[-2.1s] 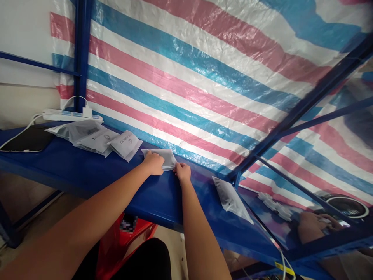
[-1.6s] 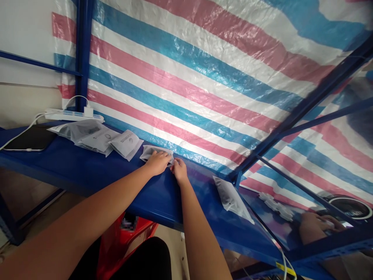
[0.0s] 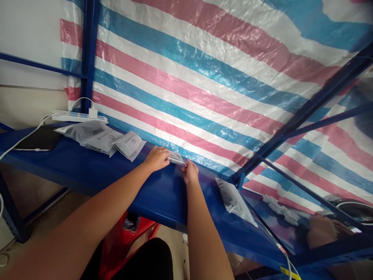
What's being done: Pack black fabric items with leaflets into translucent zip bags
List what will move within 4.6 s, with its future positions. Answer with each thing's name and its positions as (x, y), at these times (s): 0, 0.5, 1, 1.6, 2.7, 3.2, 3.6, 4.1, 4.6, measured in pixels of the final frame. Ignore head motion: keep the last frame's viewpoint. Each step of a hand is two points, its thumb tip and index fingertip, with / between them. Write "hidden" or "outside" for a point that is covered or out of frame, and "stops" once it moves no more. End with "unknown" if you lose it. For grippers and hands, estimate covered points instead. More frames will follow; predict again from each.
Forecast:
translucent zip bag with black item: (173, 158) (173, 157) (173, 158) (162, 154) (139, 147) (141, 149) stops
translucent zip bag with black item: (234, 201) (234, 201) (234, 201) (234, 201) (234, 201) (238, 202) (206, 184) (175, 167) (172, 160)
left hand: (168, 159)/(169, 161) (161, 152)/(162, 154) (164, 160)/(166, 160) (175, 167)/(177, 167) (158, 155)/(159, 151) (167, 162)/(169, 162) (173, 164)/(173, 163) (174, 166)/(175, 157) (167, 157)/(169, 155)
right hand: (186, 160)/(187, 161) (193, 167)/(196, 166) (191, 167)/(192, 167) (175, 161)/(175, 159) (179, 162)/(179, 162) (212, 171)/(220, 170) unknown

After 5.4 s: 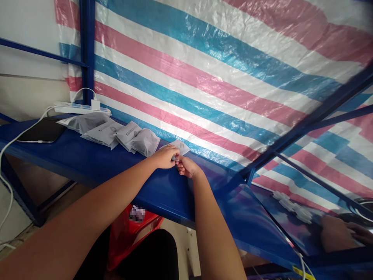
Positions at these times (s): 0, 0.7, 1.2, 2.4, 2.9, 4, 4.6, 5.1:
right hand: (176, 158)/(179, 163) (178, 156)/(182, 160) (189, 156)/(187, 160) (200, 157)/(197, 160) (196, 154)/(193, 159) (183, 153)/(181, 155) (183, 155)/(182, 153) (184, 151)/(182, 153)

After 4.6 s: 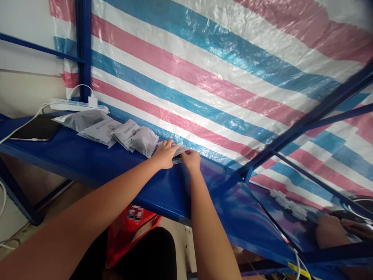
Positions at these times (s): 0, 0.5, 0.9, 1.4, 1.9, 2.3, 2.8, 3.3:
left hand: (169, 162)/(179, 150) (174, 157)/(178, 153) (176, 146)/(174, 145) (170, 145)/(166, 151) (175, 145)/(169, 152) (179, 143)/(175, 150) (172, 143)/(170, 151) (174, 143)/(170, 153)

